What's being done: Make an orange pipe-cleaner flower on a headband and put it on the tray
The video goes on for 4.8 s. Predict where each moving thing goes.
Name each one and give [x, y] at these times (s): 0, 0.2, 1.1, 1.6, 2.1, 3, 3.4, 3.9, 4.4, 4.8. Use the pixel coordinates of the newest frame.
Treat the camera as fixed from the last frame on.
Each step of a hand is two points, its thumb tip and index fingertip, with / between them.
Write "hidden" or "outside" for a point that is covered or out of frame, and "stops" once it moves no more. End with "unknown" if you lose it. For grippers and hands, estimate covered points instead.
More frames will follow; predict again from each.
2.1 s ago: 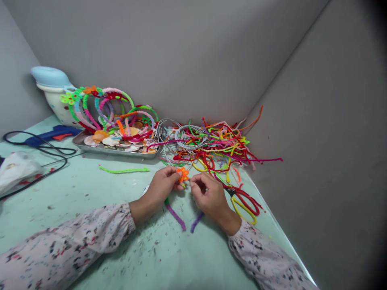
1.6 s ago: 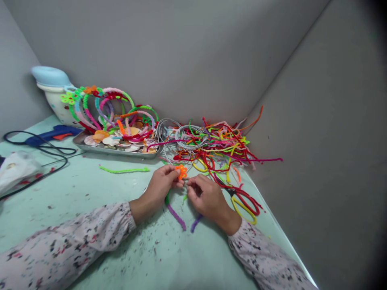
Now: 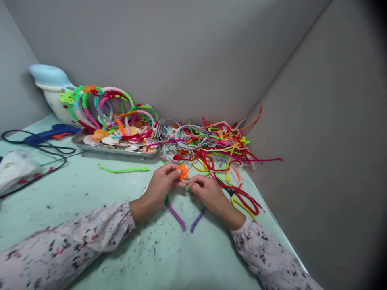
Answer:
orange pipe-cleaner flower: [183, 172] [181, 170] [182, 171] [187, 179] [187, 181] [188, 183] [188, 184] stops
left hand: [185, 170]/[182, 172] [183, 169]/[180, 170] [185, 169]/[181, 172] [188, 178]/[187, 179] [190, 183]/[190, 186] [188, 184]/[190, 187] [188, 182]/[189, 185] [188, 185]/[191, 188] stops
right hand: [192, 186]/[189, 188] [191, 186]/[188, 189] [195, 187]/[191, 190] [197, 178]/[194, 180] [193, 182]/[190, 182] stops

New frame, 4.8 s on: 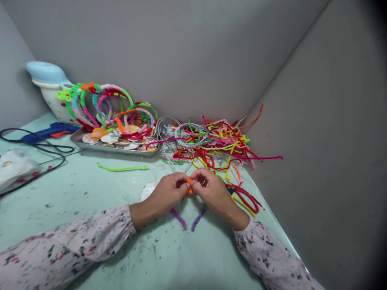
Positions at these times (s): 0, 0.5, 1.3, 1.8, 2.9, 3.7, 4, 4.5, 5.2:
left hand: [189, 185]/[193, 188] [188, 189]/[194, 188] [189, 188]/[193, 189] [188, 189]/[193, 190] [189, 185]/[191, 187] [190, 187]/[193, 187] [189, 177]/[190, 181] stops
right hand: [193, 183]/[190, 180] [194, 185]/[192, 182] [193, 184]/[191, 182] [194, 184]/[191, 182] [201, 179]/[194, 174] [194, 184]/[193, 183] [198, 177]/[194, 176] [195, 182]/[192, 176] [195, 179]/[193, 175]

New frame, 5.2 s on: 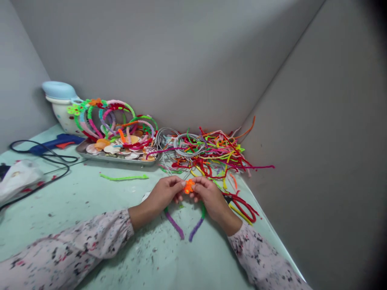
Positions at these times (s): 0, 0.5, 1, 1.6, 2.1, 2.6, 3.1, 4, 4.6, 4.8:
orange pipe-cleaner flower: [189, 187] [187, 190] [189, 187] [188, 191] [187, 193] [187, 194] [188, 197] stops
left hand: [188, 183]/[185, 189] [185, 185]/[184, 190] [187, 185]/[187, 190] [189, 191]/[187, 192] stops
right hand: [192, 187]/[191, 183] [188, 191]/[187, 189] [191, 189]/[190, 186] [192, 189]/[190, 189] [191, 191]/[189, 192] [191, 190]/[189, 190] [189, 193]/[190, 193] [193, 188]/[191, 188] [190, 189]/[188, 192] [191, 188]/[189, 192]

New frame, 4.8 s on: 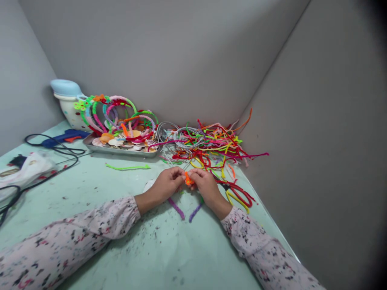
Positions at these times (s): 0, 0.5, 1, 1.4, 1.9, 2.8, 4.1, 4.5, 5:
orange pipe-cleaner flower: [189, 179] [188, 177] [187, 173] [186, 171] [191, 165] [185, 169] [188, 172] [188, 172] [192, 167]
left hand: [187, 178]/[187, 179] [187, 177]/[184, 179] [187, 175]/[185, 173] [184, 173]/[185, 173] [184, 174]/[187, 169] [184, 174]/[184, 176] [187, 174]/[188, 175] [188, 175]/[187, 176] [191, 180]/[190, 179]

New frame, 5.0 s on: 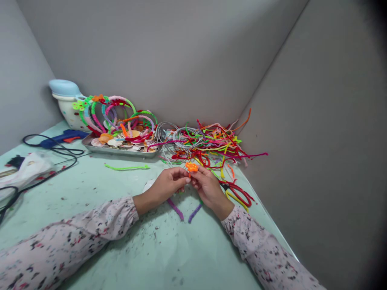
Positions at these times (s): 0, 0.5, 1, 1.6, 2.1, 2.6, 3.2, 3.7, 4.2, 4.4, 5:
orange pipe-cleaner flower: [192, 168] [195, 163] [192, 155] [200, 156] [206, 152] [223, 140] [195, 155] [192, 159] [192, 158] [194, 158] [195, 156]
purple, green and orange headband: [184, 194] [184, 194] [184, 194] [184, 194] [181, 193] [166, 132] [190, 188] [190, 183] [188, 178] [184, 172] [184, 170]
left hand: [191, 180]/[189, 179] [184, 166]/[184, 166] [145, 122]/[145, 122] [177, 146]/[179, 146] [173, 171]/[174, 172] [153, 118]/[151, 121] [186, 171]/[189, 165] [189, 166]/[187, 157] [190, 162]/[187, 153] [188, 159]/[185, 151] [191, 158]/[188, 150]
right hand: [191, 171]/[191, 172] [193, 168]/[194, 168] [190, 159]/[191, 160] [198, 159]/[199, 159] [204, 155]/[205, 153] [220, 144]/[222, 144] [196, 158]/[195, 159] [194, 162]/[192, 160] [194, 161]/[192, 160] [193, 161]/[191, 157] [201, 160]/[200, 145]

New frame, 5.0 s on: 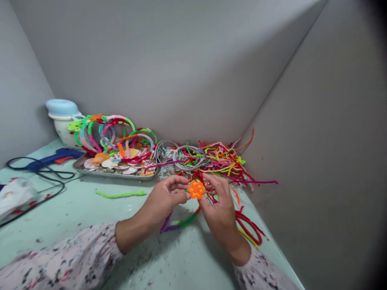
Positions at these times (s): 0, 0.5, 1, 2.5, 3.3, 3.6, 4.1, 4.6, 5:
orange pipe-cleaner flower: [197, 190] [199, 186] [197, 187] [195, 189] [194, 194] [196, 197] [195, 197] stops
purple, green and orange headband: [183, 209] [183, 204] [182, 204] [180, 201] [180, 199] [182, 200] stops
left hand: [192, 196]/[189, 183] [192, 191]/[188, 184] [193, 193]/[189, 188] [190, 196]/[190, 187] [187, 196]/[188, 195] [188, 199]/[191, 198] [187, 204]/[194, 199] [190, 202]/[196, 195] [186, 202]/[193, 196]
right hand: [204, 194]/[202, 177] [204, 192]/[199, 183] [202, 194]/[196, 185] [201, 196]/[196, 188] [197, 192]/[195, 187] [198, 196]/[197, 193] [198, 194]/[197, 193] [196, 197]/[194, 202] [195, 198]/[195, 199]

